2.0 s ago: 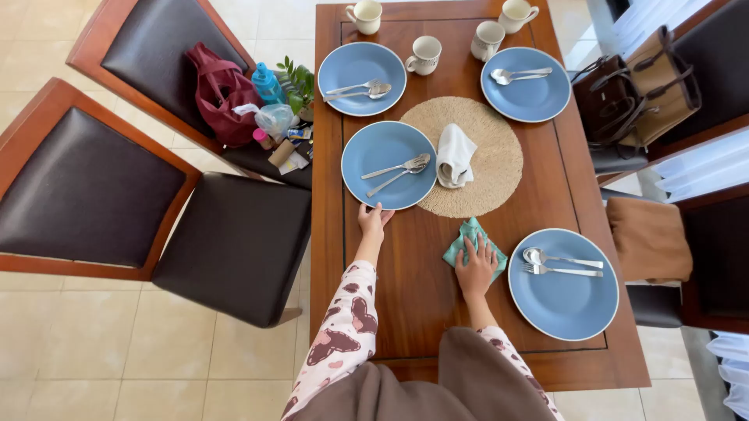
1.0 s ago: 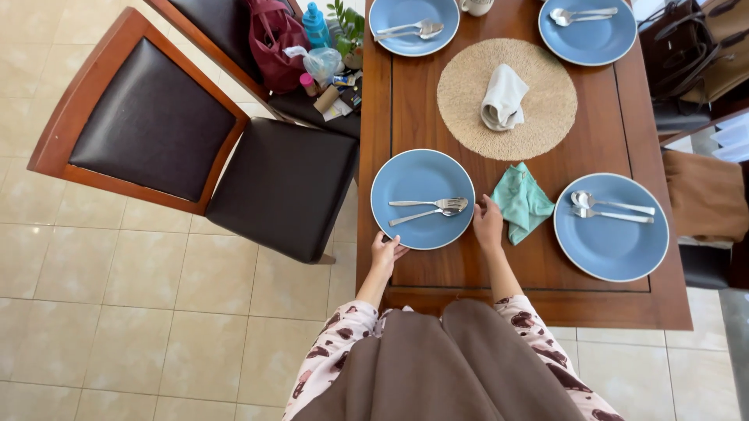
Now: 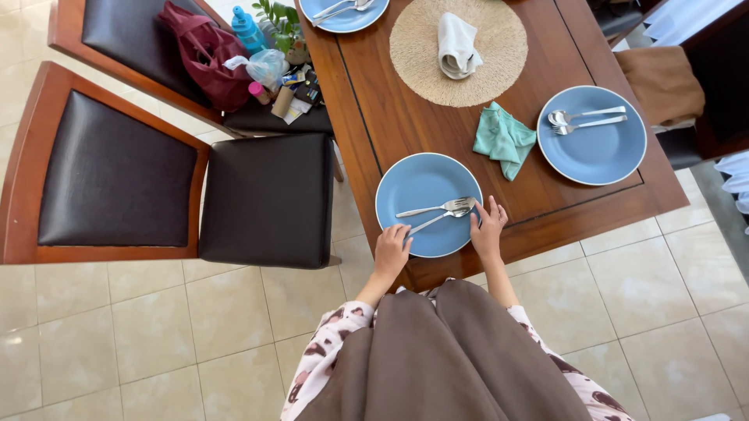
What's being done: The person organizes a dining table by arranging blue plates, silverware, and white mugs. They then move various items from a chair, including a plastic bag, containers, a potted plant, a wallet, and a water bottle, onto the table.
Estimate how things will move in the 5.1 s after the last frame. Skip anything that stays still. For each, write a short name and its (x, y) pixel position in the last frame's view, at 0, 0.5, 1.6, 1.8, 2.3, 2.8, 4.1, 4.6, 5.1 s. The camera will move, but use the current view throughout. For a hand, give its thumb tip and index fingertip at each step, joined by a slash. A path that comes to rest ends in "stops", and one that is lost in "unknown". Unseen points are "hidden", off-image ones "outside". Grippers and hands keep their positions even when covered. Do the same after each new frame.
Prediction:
white patterned mug: outside outside outside outside outside outside outside (454, 16) (453, 153)
left hand: (411, 238)/(409, 226) (411, 235)/(412, 226) (403, 244)/(394, 220) (396, 240)/(391, 218) (366, 213)/(372, 210) (335, 170)/(342, 168) outside outside (424, 128)/(425, 124)
right hand: (472, 215)/(476, 201) (472, 227)/(482, 212) (430, 236)/(432, 214) (435, 231)/(439, 211) (460, 226)/(482, 216) (456, 245)/(470, 235) (467, 259)/(476, 254) (476, 144)/(483, 149) (437, 128)/(460, 141)

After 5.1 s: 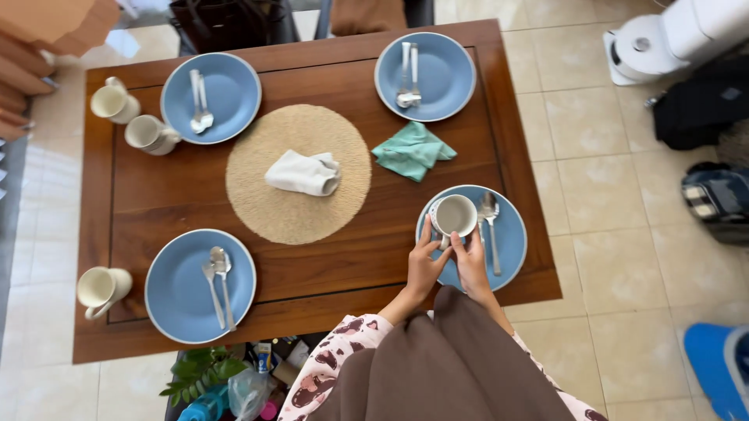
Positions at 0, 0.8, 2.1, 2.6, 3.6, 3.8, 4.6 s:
blue plate: (472, 239) (462, 233) (457, 233) stops
white patterned mug: (453, 218) (553, 229) (533, 213) (539, 222) hidden hidden (527, 217)
white patterned mug: (150, 134) (150, 134) (150, 134) (150, 134) (183, 130) (179, 130) (321, 174)
left hand: (450, 246)/(442, 244) (416, 232)/(409, 231) (411, 238)/(402, 233) (412, 246)/(404, 239) (209, 138)/(162, 137) (206, 134)/(157, 135) (332, 192)/(301, 165)
right hand: (456, 233)/(465, 212) (561, 240)/(557, 224) (539, 222)/(542, 205) (540, 215)/(561, 195) (357, 221)/(353, 210) (359, 219)/(356, 208) (358, 202)/(360, 176)

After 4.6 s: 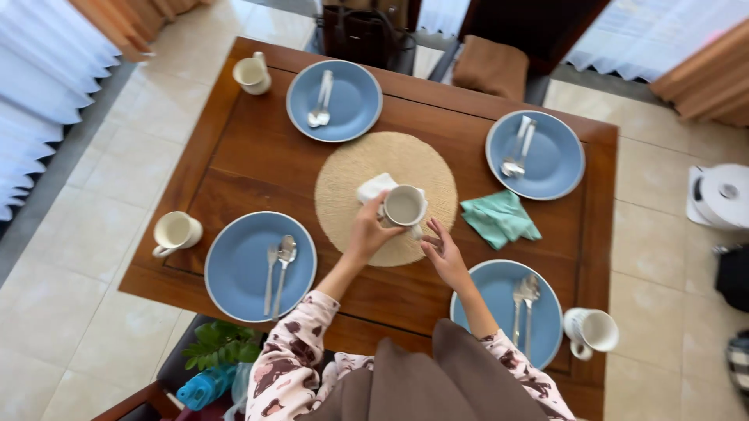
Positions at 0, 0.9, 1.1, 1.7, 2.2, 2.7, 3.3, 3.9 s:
blue plate: (535, 154) (535, 154) (535, 154) (520, 151) (516, 148) (516, 151) stops
white patterned mug: (404, 207) (543, 246) (572, 230) (610, 187) (595, 168) (591, 166) (578, 167) (578, 167)
left hand: (407, 227)/(387, 190) (542, 267)/(527, 224) (552, 256)/(552, 202) (478, 160)/(476, 158) (475, 156)/(473, 153) (475, 156)/(474, 153) (453, 181)/(449, 170) (344, 196)/(346, 191)
right hand: (424, 244)/(433, 219) (543, 264)/(547, 246) (585, 247)/(582, 228) (625, 198)/(618, 183) (617, 170)/(610, 161) (620, 157)/(610, 154) (618, 156)/(640, 158) (392, 209)/(387, 191)

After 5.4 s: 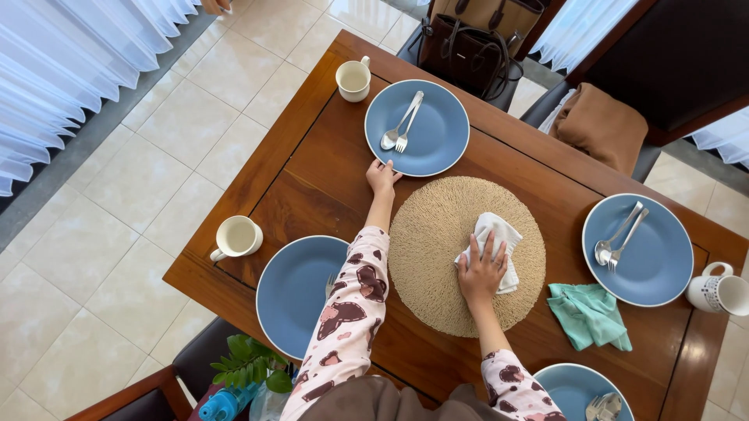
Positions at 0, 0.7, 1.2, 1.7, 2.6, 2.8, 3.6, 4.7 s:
white cloth napkin: (494, 248) (491, 257) (487, 279) (487, 297) (491, 296) stops
left hand: (390, 161)/(388, 156) (370, 259)/(361, 244) (284, 335)/(275, 333) (291, 319)/(285, 315) (262, 250)/(216, 244) (261, 236)/(219, 227) (367, 175)/(355, 166) (393, 170)/(379, 165)
right hand: (463, 254)/(473, 235) (461, 258)/(470, 239) (456, 279)/(465, 258) (454, 297)/(464, 275) (460, 297)/(470, 276) stops

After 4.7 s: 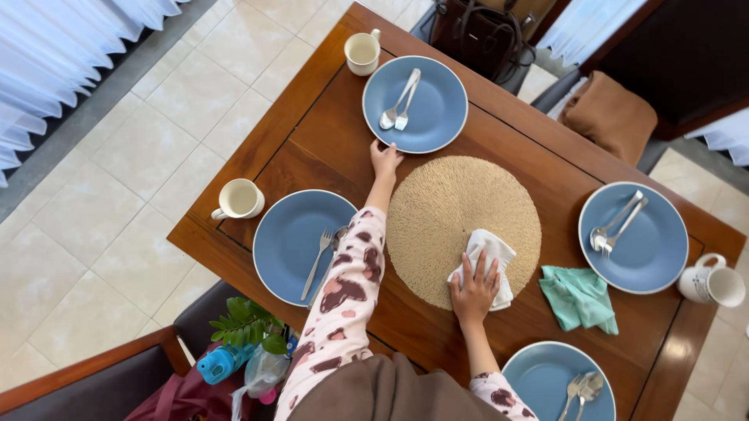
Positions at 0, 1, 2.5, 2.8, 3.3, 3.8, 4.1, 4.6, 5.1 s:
white cloth napkin: (487, 265) (442, 336) (456, 364) (443, 352) (524, 376) outside (592, 407) (590, 400) outside
left hand: (394, 143)/(382, 137) (412, 289)/(413, 266) (456, 375)/(420, 351) (438, 364)/(419, 349) (536, 396)/(523, 369) outside/(594, 395) (573, 393)/(572, 385) (583, 412)/(581, 387) (548, 415)/(540, 399)
right hand: (457, 272)/(466, 253) (415, 364)/(414, 344) (549, 321)/(563, 301) (545, 298)/(568, 273) (564, 388)/(539, 342) outside/(660, 419) outside/(633, 404) outside outside/(585, 419)

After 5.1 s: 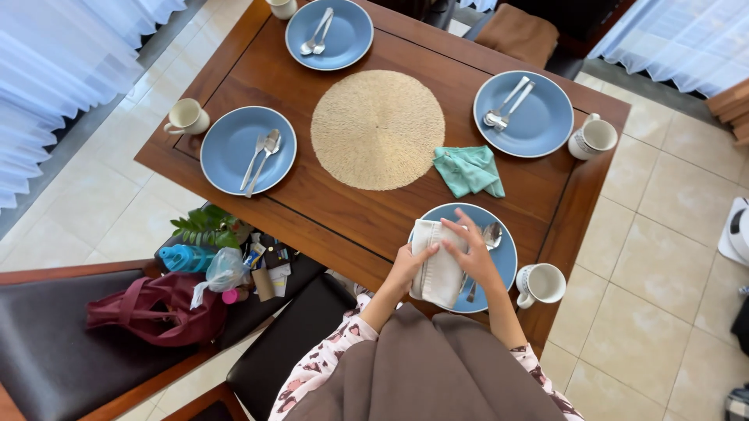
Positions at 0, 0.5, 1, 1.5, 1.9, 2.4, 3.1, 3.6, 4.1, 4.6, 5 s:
white cloth napkin: (439, 262) (391, 231) (394, 195) (411, 198) stops
knotted plastic bag: (225, 270) (225, 270) (225, 270) (225, 270) (225, 270) (229, 280) (254, 285) (331, 239) (450, 146) (442, 124) (431, 132)
left hand: (435, 246)/(436, 243) (396, 232)/(385, 211) (325, 206)/(319, 194) (309, 251)/(308, 244) (236, 309)/(221, 305) (234, 300)/(206, 290) (238, 285)/(232, 282) (328, 255)/(322, 242) (308, 244)/(309, 236) (305, 248)/(304, 244) (305, 249)/(305, 245)
right hand: (443, 241)/(443, 220) (401, 229)/(420, 204) (378, 208)/(394, 186) (318, 231)/(321, 214) (277, 294)/(273, 286) (248, 295)/(243, 288) (256, 276)/(251, 266) (322, 257)/(335, 221) (450, 151)/(472, 131) (455, 140)/(459, 112) (445, 137)/(455, 110)

